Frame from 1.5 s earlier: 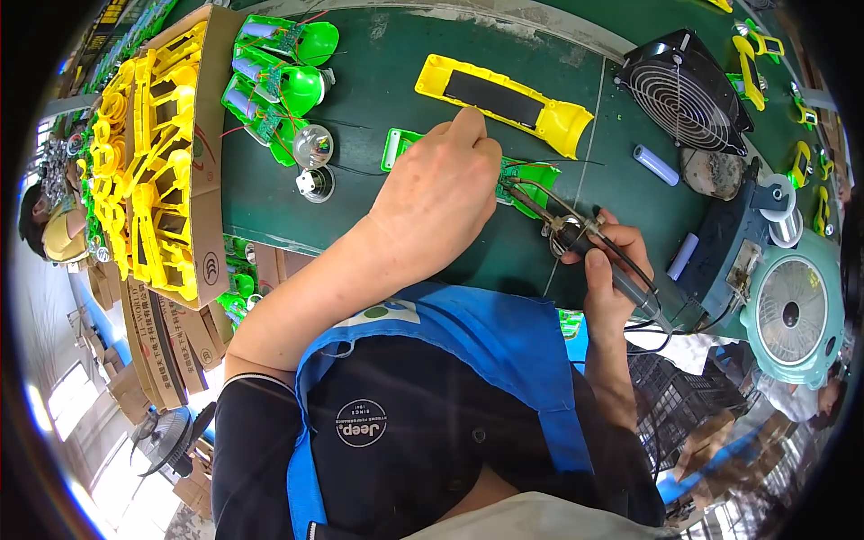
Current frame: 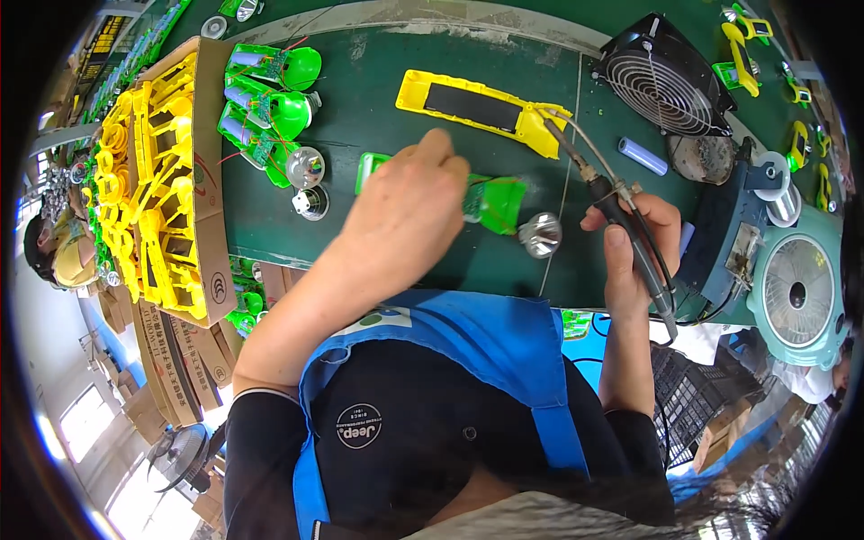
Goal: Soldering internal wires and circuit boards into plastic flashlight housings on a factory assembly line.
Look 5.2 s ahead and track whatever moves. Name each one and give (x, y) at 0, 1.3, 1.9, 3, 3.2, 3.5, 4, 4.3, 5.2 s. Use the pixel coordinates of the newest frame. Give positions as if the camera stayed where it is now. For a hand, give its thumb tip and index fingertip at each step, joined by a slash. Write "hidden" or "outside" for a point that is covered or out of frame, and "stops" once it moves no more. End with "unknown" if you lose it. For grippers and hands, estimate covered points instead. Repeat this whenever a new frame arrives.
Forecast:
soldering iron: (618, 219) (587, 186) (591, 190) (618, 162) (595, 155) (580, 167) (626, 192) (613, 190) (606, 197)
green flashlight housing with circuit board: (470, 198) (433, 201) (433, 201) (433, 201) (433, 201) (501, 234) (477, 215) stops
yellow flashlight cover with solar panel: (481, 108) (481, 108) (481, 108) (513, 162) (509, 161) (491, 156) (485, 160) stops
left hand: (445, 194)/(445, 184) (453, 144)/(446, 142) (451, 141)/(446, 141) (467, 185)/(472, 173) (461, 180)/(465, 170) (502, 203)/(504, 198) (479, 177)/(490, 171) (482, 171)/(484, 171) (481, 169)/(482, 170)
right hand: (607, 228)/(627, 204) (572, 174)/(571, 169) (581, 183)/(582, 174) (625, 160)/(622, 143) (605, 154)/(600, 139) (589, 164)/(583, 146) (641, 182)/(625, 173) (612, 182)/(608, 174) (609, 212)/(619, 185)

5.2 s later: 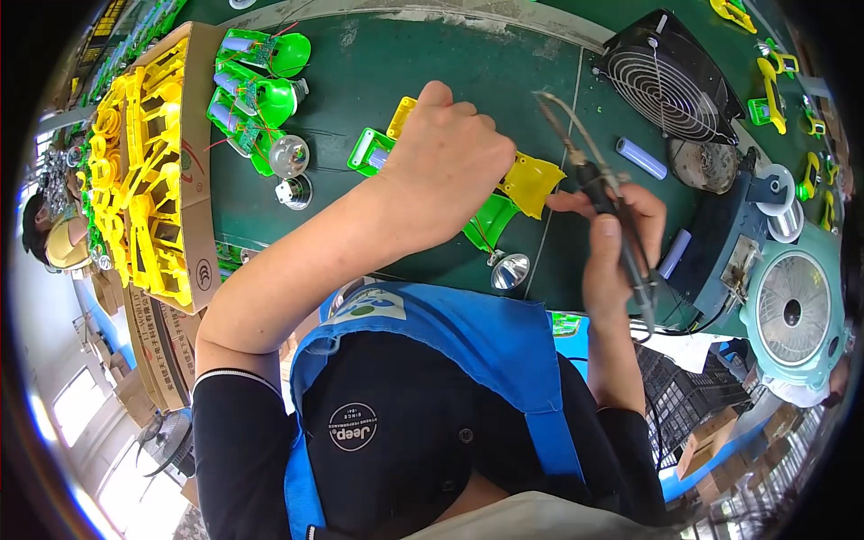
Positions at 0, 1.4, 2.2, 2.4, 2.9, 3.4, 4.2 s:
soldering iron: (601, 200) (612, 203) (578, 228) (574, 230) (591, 241) (630, 225) (636, 231)
green flashlight housing with circuit board: (479, 220) (479, 220) (479, 220) (479, 220) (479, 220) (479, 220) outside
yellow flashlight cover with solar panel: (517, 175) (517, 175) (517, 175) (517, 175) (517, 175) (517, 175) outside
left hand: (470, 162)/(472, 163) (403, 208)/(416, 192) (432, 203)/(431, 203) (432, 201)/(429, 203) (435, 200)/(431, 203) (439, 164)/(446, 150) outside
right hand: (602, 215)/(615, 187) (633, 217)/(625, 190) (579, 218)/(574, 207) (570, 224)/(569, 207) (598, 243)/(597, 220) (652, 239)/(640, 215) (654, 241)/(641, 221)

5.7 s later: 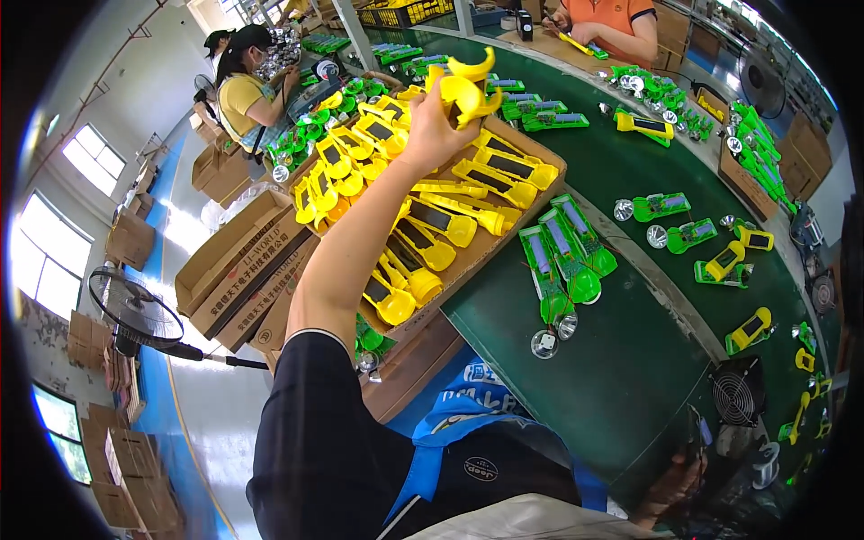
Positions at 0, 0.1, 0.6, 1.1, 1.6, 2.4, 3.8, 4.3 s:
soldering iron: (694, 452) (692, 452) (688, 470) (690, 475) (658, 436) (667, 418) (653, 472) (650, 472)
green flashlight housing with circuit board: (691, 235) (691, 235) (691, 235) (691, 235) (691, 235) (675, 252) (636, 413) (635, 414)
yellow flashlight cover with solar panel: hidden hidden hidden (652, 386) (615, 416) (655, 396) stops
bunch of yellow flashlight covers: (462, 94) (524, 107) (668, 319) (684, 328) stops
left hand: (489, 132)/(476, 89) (523, 148)/(526, 96) (666, 371)/(708, 338) (666, 340)/(697, 300) (682, 305)/(684, 281) (682, 264)/(695, 257) (621, 408)/(630, 406) (622, 409)/(631, 406)
right hand: (690, 469)/(698, 454) (695, 462)/(696, 452) (693, 483)/(694, 470) (696, 483)/(696, 467) (661, 449)/(666, 433) (671, 432)/(673, 414) (657, 471)/(658, 468) (650, 468)/(653, 467)

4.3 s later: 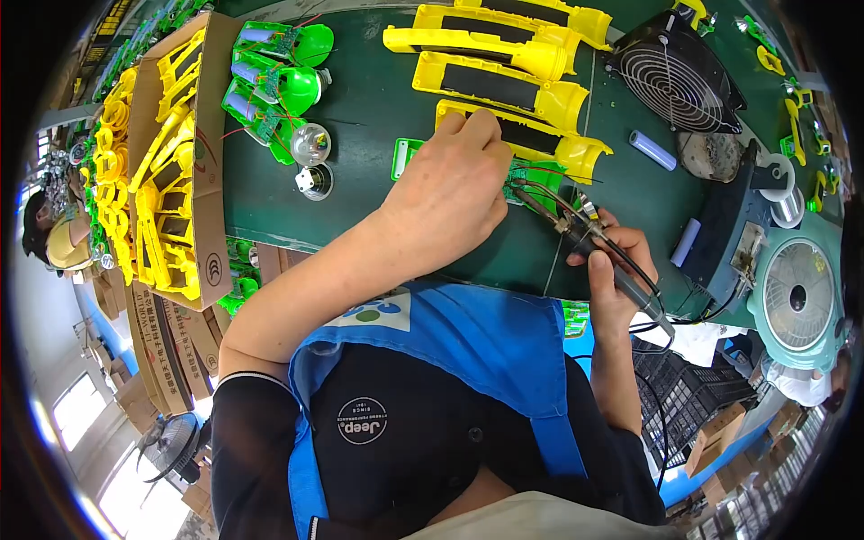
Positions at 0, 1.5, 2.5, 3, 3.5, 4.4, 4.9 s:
soldering iron: (598, 250) (597, 162) (608, 171) (628, 196) (620, 192) (609, 191) (631, 206)
green flashlight housing with circuit board: (510, 180) (447, 202) stops
yellow flashlight cover with solar panel: (524, 138) (508, 130) (524, 148) (531, 154) (532, 164) stops
left hand: (484, 183)/(489, 175) (538, 227)/(540, 222) (540, 230)/(537, 226) (456, 132)/(456, 127) (473, 136)/(473, 136) stops
right hand: (593, 246)/(601, 239) (573, 155)/(597, 130) (586, 175)/(607, 153) (621, 189)/(626, 175) (609, 172)/(603, 169) (598, 174)/(596, 170) (623, 190)/(620, 180)

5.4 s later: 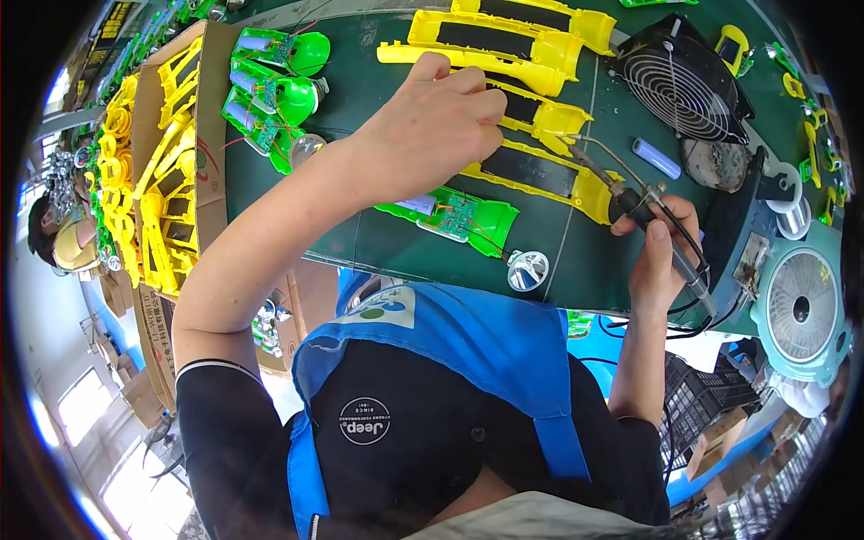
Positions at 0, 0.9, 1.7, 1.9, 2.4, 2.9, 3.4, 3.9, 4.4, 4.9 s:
soldering iron: (645, 219) (601, 187) (631, 209) (629, 209) (640, 230) (596, 234) (609, 231) (617, 249) (607, 238) (595, 245)
green flashlight housing with circuit board: (445, 215) (496, 226) (509, 235) stops
yellow flashlight cover with solar panel: (533, 171) (521, 179) (539, 190) (539, 190) (539, 190) (540, 194) (494, 172) stops
left hand: (469, 148)/(469, 150) (510, 199)/(515, 192) (500, 188)/(500, 186) (502, 188)/(503, 186) (503, 186)/(504, 184) (505, 188)/(509, 182) (381, 235)/(366, 205) (411, 227)/(413, 216) (453, 228)/(456, 228) (455, 230)/(456, 229)
right hand: (655, 221)/(652, 202) (622, 187)/(610, 163) (620, 205)/(619, 193) (619, 205)/(621, 193) (635, 250)/(650, 216) (579, 255)/(607, 225) (604, 250)/(626, 220) (627, 257)/(624, 228) (607, 231)/(600, 217) (590, 237)/(589, 223)

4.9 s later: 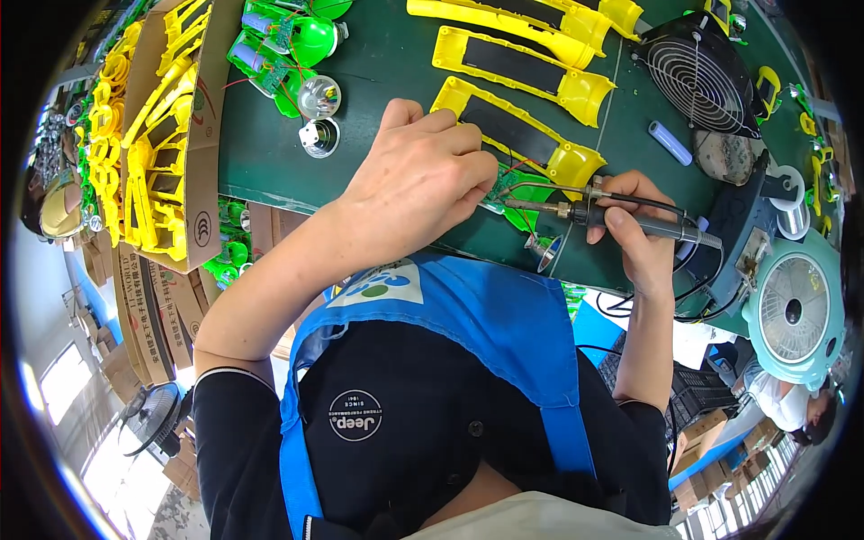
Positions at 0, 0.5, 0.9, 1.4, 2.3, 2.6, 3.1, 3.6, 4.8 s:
soldering iron: (610, 219) (615, 222) (633, 216) (636, 148) (607, 166) (646, 171) (604, 167) (636, 145) (616, 224)
green flashlight housing with circuit board: (502, 193) (502, 193) (502, 193) (502, 193) outside outside hidden hidden hidden
yellow flashlight cover with solar panel: (516, 134) (516, 134) (516, 134) (526, 144) outside outside hidden hidden hidden
yellow flashlight cover with solar panel: (521, 70) (521, 70) (521, 70) (521, 70) (521, 116) (556, 112) (529, 107) (534, 93) (534, 94)
green flashlight housing with circuit board: hidden hidden hidden outside outside outside outside (472, 146) (519, 151)
left hand: (469, 188)/(472, 186) (472, 184)/(472, 182) (472, 185)/(471, 183) (482, 132)/(498, 104) outside outside outside (468, 196)/(444, 102) (489, 153)/(492, 145)
right hand: (607, 209)/(604, 197) (610, 215)/(607, 202) (649, 217)/(637, 198) (610, 141)/(637, 121) (584, 156)/(613, 144) (628, 168)/(649, 156) (584, 157)/(610, 147) (597, 114)/(624, 94) (612, 216)/(615, 205)

